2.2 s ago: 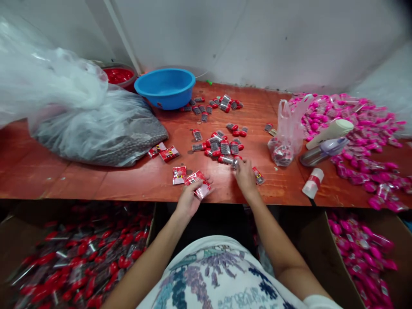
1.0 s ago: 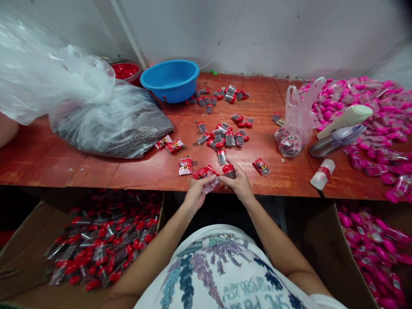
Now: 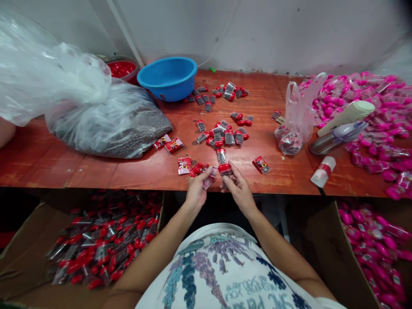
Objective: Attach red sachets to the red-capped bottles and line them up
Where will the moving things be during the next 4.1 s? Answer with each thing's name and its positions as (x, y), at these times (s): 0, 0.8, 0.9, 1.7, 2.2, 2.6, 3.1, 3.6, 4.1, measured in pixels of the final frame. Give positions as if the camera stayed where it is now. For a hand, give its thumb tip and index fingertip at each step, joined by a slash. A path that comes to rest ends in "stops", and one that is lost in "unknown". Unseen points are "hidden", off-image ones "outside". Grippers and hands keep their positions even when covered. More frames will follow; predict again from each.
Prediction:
left hand: (213, 168)/(208, 168) (212, 168)/(207, 166) (213, 169)/(207, 166) (216, 170)/(209, 165) (217, 175)/(208, 163) (219, 176)/(210, 162) (221, 180)/(213, 162) (222, 178)/(214, 160) (224, 178)/(215, 158)
right hand: (224, 178)/(228, 161) (221, 182)/(222, 173) (222, 181)/(224, 172) (224, 182)/(222, 170) (221, 184)/(219, 172) (221, 185)/(220, 174) (222, 186)/(221, 176) (225, 184)/(225, 176) (226, 185)/(227, 171)

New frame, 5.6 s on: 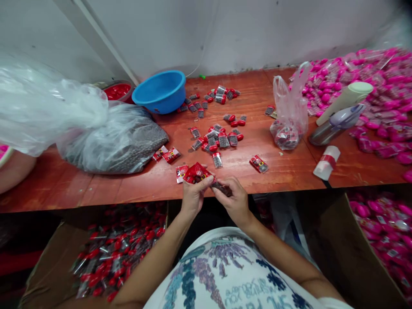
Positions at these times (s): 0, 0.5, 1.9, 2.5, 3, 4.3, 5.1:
red-capped bottle: (220, 187) (218, 184) (219, 181) (218, 181) (218, 180) (219, 178) (220, 183)
left hand: (212, 178)/(206, 168) (205, 173)/(205, 172) (216, 178)/(210, 176) (213, 180)/(208, 175) (216, 186)/(210, 176) (215, 183)/(209, 175) (202, 173)/(197, 166)
right hand: (216, 190)/(217, 185) (218, 189)/(212, 178) (219, 190)/(219, 175) (217, 188)/(220, 176) (220, 188)/(222, 178) (218, 184)/(220, 177) (223, 181)/(220, 181)

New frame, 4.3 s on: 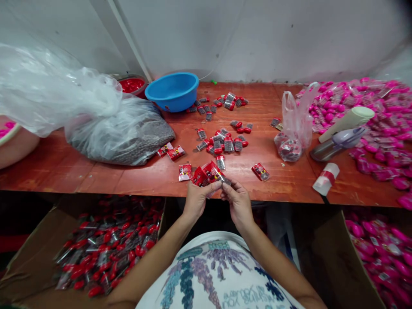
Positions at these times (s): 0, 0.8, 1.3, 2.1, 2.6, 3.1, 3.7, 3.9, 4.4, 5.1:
stack of red sachets: (203, 176) (197, 177) (195, 175) (166, 194) (158, 212) (143, 214) (170, 200) (172, 197) (177, 201) (181, 204)
red-capped bottle: (224, 179) (224, 184) (222, 187) (201, 197) (192, 202) (176, 214) (180, 221) (177, 223) (177, 228) (196, 204)
left hand: (221, 183)/(215, 175) (209, 172)/(205, 166) (211, 174)/(205, 171) (174, 182)/(168, 183) (169, 214)/(165, 205) (158, 211)/(155, 208) (179, 198)/(177, 198) (184, 196)/(180, 196) (191, 202)/(188, 201) (190, 200)/(195, 197)
right hand: (224, 185)/(225, 179) (228, 183)/(225, 183) (226, 181)/(223, 188) (214, 194)/(213, 196) (200, 204)/(201, 196) (189, 216)/(191, 206) (188, 222)/(188, 211) (189, 222)/(188, 213) (193, 226)/(185, 222) (202, 209)/(203, 199)

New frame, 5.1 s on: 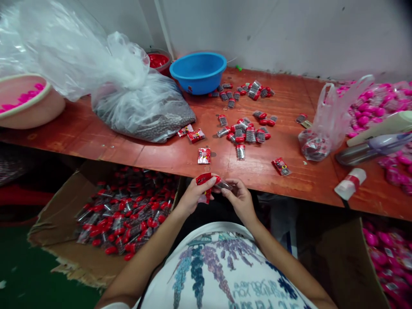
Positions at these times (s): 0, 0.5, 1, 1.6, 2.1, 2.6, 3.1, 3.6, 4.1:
stack of red sachets: (205, 182) (206, 186) (208, 180) (223, 177) (219, 176) (215, 171) (215, 170) (212, 166) (210, 166)
red-capped bottle: (221, 184) (221, 188) (254, 167) (260, 164) (257, 165) (238, 174) (238, 174) (237, 176) (236, 181)
left hand: (215, 180)/(218, 178) (218, 183)/(218, 184) (216, 178)/(213, 164) (232, 177)/(225, 167) (226, 170)/(222, 168) (220, 164)/(217, 163) (221, 164)/(216, 163) (223, 165)/(216, 159) (224, 167)/(216, 157)
right hand: (224, 190)/(225, 181) (220, 196)/(218, 182) (249, 171)/(251, 164) (238, 178)/(235, 171) (255, 169)/(257, 161) (243, 179)/(237, 174) (241, 179)/(236, 174) (243, 180)/(237, 174) (240, 184)/(235, 175)

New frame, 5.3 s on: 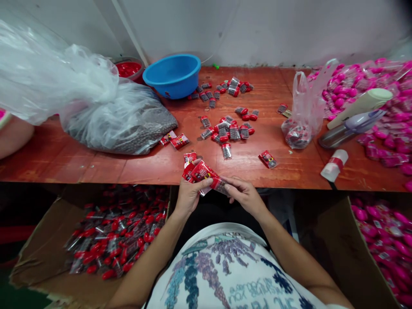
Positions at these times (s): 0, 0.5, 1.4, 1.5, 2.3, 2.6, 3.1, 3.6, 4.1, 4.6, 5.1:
stack of red sachets: (194, 173) (196, 176) (195, 179) (195, 180) (196, 181) (196, 178) (199, 179) stops
single red sachet: (206, 174) (205, 175) (206, 174) (206, 175) (208, 174) (209, 170) (210, 171) (210, 176) (212, 175) stops
left hand: (212, 180)/(201, 163) (214, 181)/(202, 167) (214, 184)/(206, 177) (213, 184)/(206, 178) (216, 185)/(209, 177) (216, 183)/(209, 179) (216, 184)/(211, 181) (218, 183)/(211, 178) (220, 183)/(213, 178) (217, 182)/(212, 179) (219, 181)/(216, 182)

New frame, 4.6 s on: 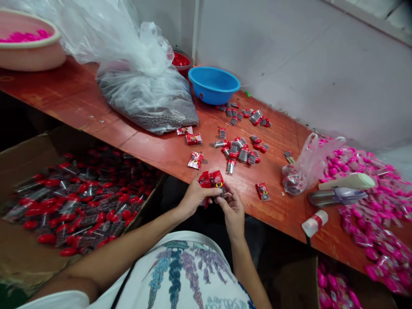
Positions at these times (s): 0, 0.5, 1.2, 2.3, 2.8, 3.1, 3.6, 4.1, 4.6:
stack of red sachets: (206, 180) (207, 181) (208, 184) (206, 170) (211, 173) (211, 173) (210, 171) (211, 173) (213, 173)
red-capped bottle: (221, 190) (223, 190) (257, 194) stops
red-capped bottle: (230, 166) (230, 166) (230, 166) (230, 173) (223, 182) (224, 183) (225, 184) (226, 185) (222, 188)
single red sachet: (217, 179) (217, 182) (256, 190) stops
left hand: (222, 190)/(217, 185) (223, 190)/(219, 189) (217, 185)/(216, 172) (215, 166)/(211, 165) (216, 168)/(215, 167) (217, 170)/(214, 167) (216, 169)/(212, 165) (217, 169)/(213, 165) (219, 170)/(214, 167)
right hand: (220, 198)/(225, 184) (221, 198)/(224, 186) (254, 197)/(257, 192) (228, 174)/(231, 168) (221, 186)/(222, 178) (221, 186)/(223, 175) (224, 187)/(226, 176) (224, 188)/(228, 176) (222, 190)/(223, 178)

